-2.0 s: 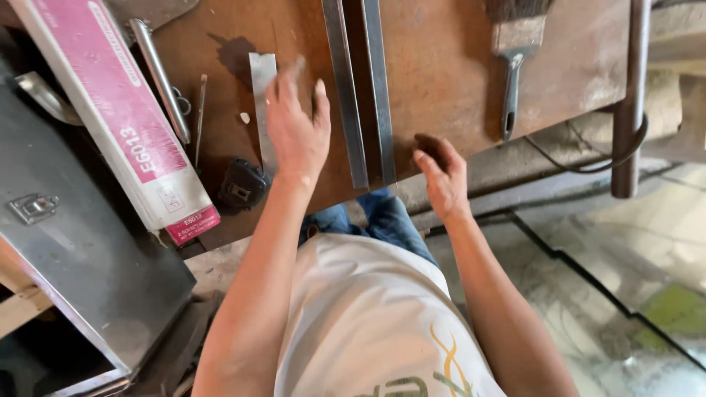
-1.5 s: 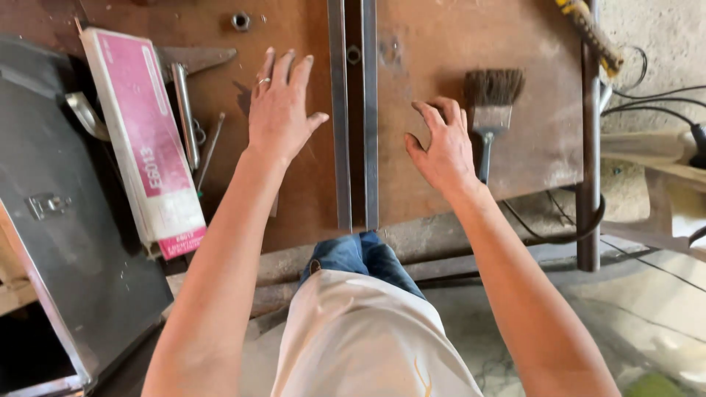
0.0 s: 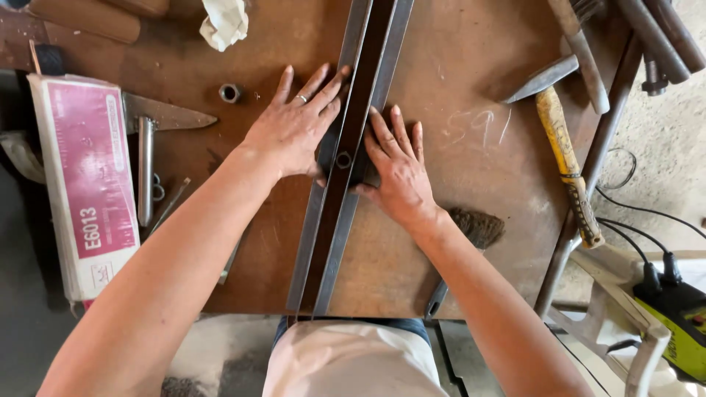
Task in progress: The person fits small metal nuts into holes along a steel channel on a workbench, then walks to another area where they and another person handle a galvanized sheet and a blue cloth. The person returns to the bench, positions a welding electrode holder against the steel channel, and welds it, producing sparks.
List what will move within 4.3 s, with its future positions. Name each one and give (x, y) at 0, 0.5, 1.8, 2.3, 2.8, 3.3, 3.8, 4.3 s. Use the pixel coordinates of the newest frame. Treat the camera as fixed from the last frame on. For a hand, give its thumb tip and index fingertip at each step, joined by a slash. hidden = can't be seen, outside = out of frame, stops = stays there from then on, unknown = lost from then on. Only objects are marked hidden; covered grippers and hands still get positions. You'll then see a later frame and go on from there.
steel hex nut: (344, 160) (344, 160) (375, 197) (374, 211) (373, 226) stops
crumpled white paper: (224, 22) (224, 22) hidden (369, 236) (427, 366) outside outside outside
left hand: (319, 189)/(342, 90) (293, 74)/(275, 57) (231, 34)/(214, 37) (344, 255)/(350, 246) (403, 334)/(404, 323) (415, 396)/(409, 375) outside outside/(399, 388)
right hand: (360, 196)/(364, 129) (378, 173)/(392, 123) (370, 205)/(382, 198) (387, 232)/(391, 219) (429, 368)/(433, 346) (432, 383)/(430, 367) (368, 374)/(370, 352) (416, 388)/(416, 376)

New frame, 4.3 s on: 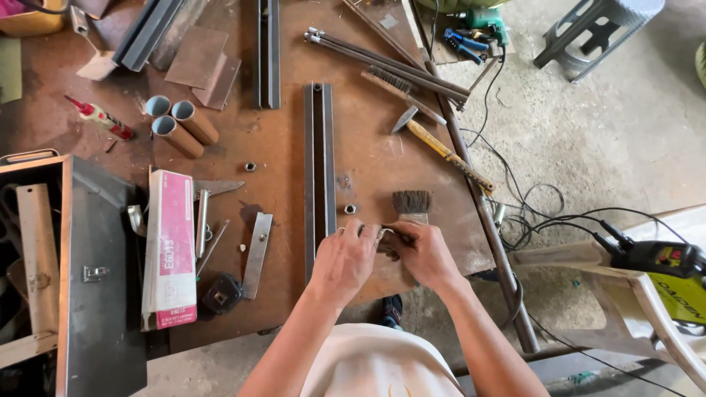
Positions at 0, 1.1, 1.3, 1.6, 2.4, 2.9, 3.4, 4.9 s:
steel hex nut: (350, 208) (350, 208) (350, 208) (350, 208) (377, 219) (398, 227) stops
crumpled white paper: (384, 235) (341, 254) (297, 239) (128, 242) (149, 239) stops
small white paper wad: hidden (399, 230) (372, 238) (410, 255) (442, 271) (427, 216) hidden (406, 237)
left hand: (375, 238)/(373, 228) (354, 259)/(351, 255) (304, 241)/(300, 235) (141, 228)/(117, 230) (351, 216)/(352, 215) (387, 228)/(395, 223) (381, 228)/(392, 222) (390, 239)/(397, 233)
right hand: (389, 240)/(386, 233) (385, 228)/(387, 226) (369, 228)/(363, 229) (414, 226)/(411, 249) (446, 269)/(434, 264) (434, 226)/(432, 204) (400, 237)/(401, 214) (405, 244)/(410, 219)

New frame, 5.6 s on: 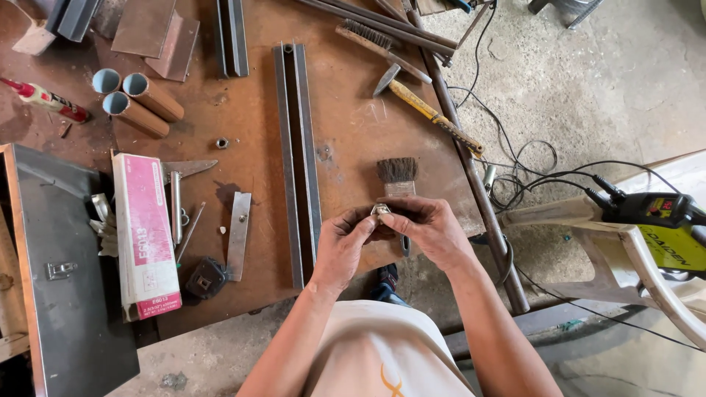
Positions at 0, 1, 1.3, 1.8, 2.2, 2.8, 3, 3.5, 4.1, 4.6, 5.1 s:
steel hex nut: (379, 212) (381, 207) (381, 207) (374, 189) (370, 194) (377, 203) stops
left hand: (371, 217)/(385, 211) (380, 220)/(383, 215) (374, 215)/(380, 213) (371, 205)/(375, 196) (371, 204)/(372, 201) (374, 209)/(378, 208) (377, 211)/(378, 211) (370, 212)/(375, 204) (367, 210)/(370, 203) (368, 211)/(361, 207) (355, 205)/(368, 202)
right hand: (388, 219)/(381, 206) (391, 209)/(385, 205) (391, 215)/(381, 202) (386, 192)/(380, 178) (382, 199)/(379, 187) (387, 206)/(383, 194) (385, 205)/(383, 195) (389, 205)/(384, 192) (381, 209)/(378, 196) (380, 211)/(380, 194) (389, 205)/(384, 195)

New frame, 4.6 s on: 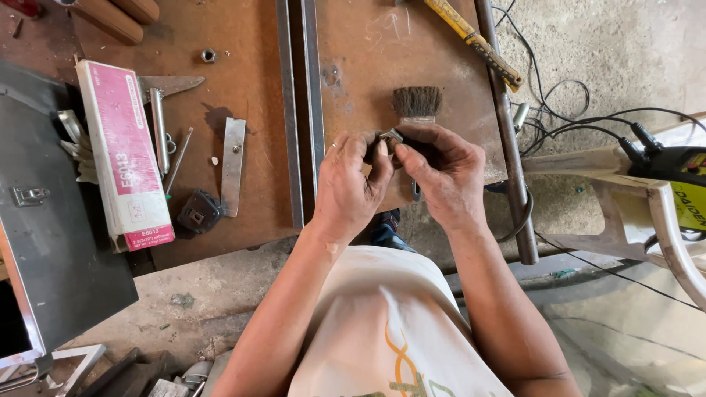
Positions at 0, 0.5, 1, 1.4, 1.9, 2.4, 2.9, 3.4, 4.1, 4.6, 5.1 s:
steel hex nut: (390, 138) (396, 141) (396, 142) (393, 141) (399, 126) (381, 136) (406, 121) (342, 128) (303, 110) (306, 100) (316, 74)
left hand: (385, 150)/(378, 145) (371, 142)/(387, 139) (385, 142)/(395, 144) (385, 144)/(393, 144) (387, 143)/(396, 136) (376, 136)/(386, 134) (391, 129)/(401, 127) (340, 130)/(348, 130) (297, 121)/(304, 114) (299, 109)/(306, 105) (280, 105)/(281, 102)
right hand: (399, 151)/(401, 129) (412, 144)/(406, 131) (412, 147)/(405, 131) (412, 148)/(406, 129) (412, 133)/(406, 116) (391, 150)/(390, 130) (407, 141)/(409, 108) (346, 147)/(351, 126) (304, 125)/(306, 98) (310, 113)/(309, 86) (313, 89)/(318, 68)

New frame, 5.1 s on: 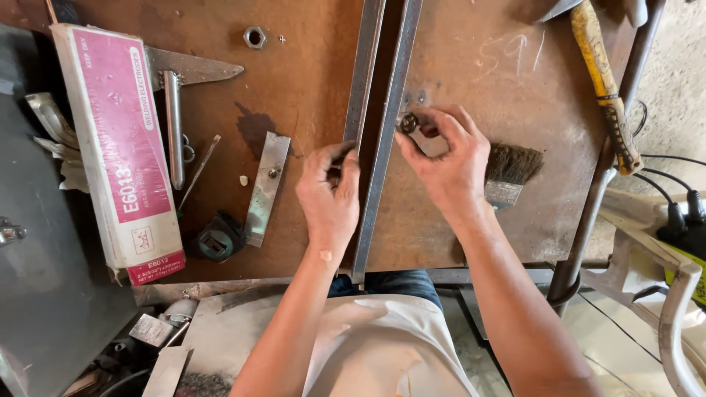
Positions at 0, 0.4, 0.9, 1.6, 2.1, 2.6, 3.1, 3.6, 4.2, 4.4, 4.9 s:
steel hex nut: (408, 122) (378, 103) (376, 103) (377, 101) (376, 107) (380, 122) (405, 143) (390, 145) (392, 101) (380, 99) (378, 99)
left hand: (352, 154)/(352, 145) (346, 157)/(339, 149) (343, 154)/(337, 148) (344, 150)/(338, 143) (343, 151)/(336, 145) (364, 133)/(367, 126) (393, 169)/(385, 149) (388, 165)/(376, 149) (345, 158)/(336, 145) (335, 164)/(328, 152) (335, 161)/(326, 151)
right hand: (398, 139)/(413, 113) (376, 117)/(383, 95) (375, 119)/(381, 97) (377, 128)/(389, 85) (373, 116)/(378, 96) (379, 144)/(386, 116) (422, 149)/(411, 135) (403, 156)/(399, 142) (393, 114)/(403, 90) (380, 109)/(387, 76) (375, 105)/(383, 79)

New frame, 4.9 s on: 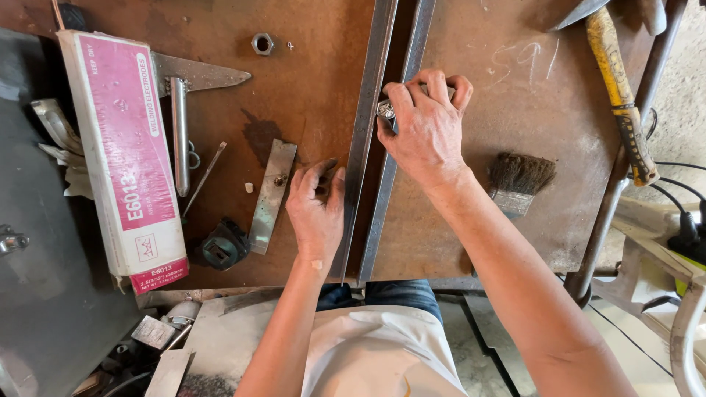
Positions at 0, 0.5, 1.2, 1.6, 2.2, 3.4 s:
left hand: (341, 172)/(332, 161) (343, 171)/(335, 159) (347, 165)/(339, 155) (357, 145)/(346, 129) (364, 133)/(356, 94) (363, 133)/(368, 98)
right hand: (381, 115)/(391, 90) (379, 125)/(394, 96) (380, 127)/(391, 101) (381, 134)/(394, 85) (392, 162)/(426, 132) (385, 134)/(393, 104)

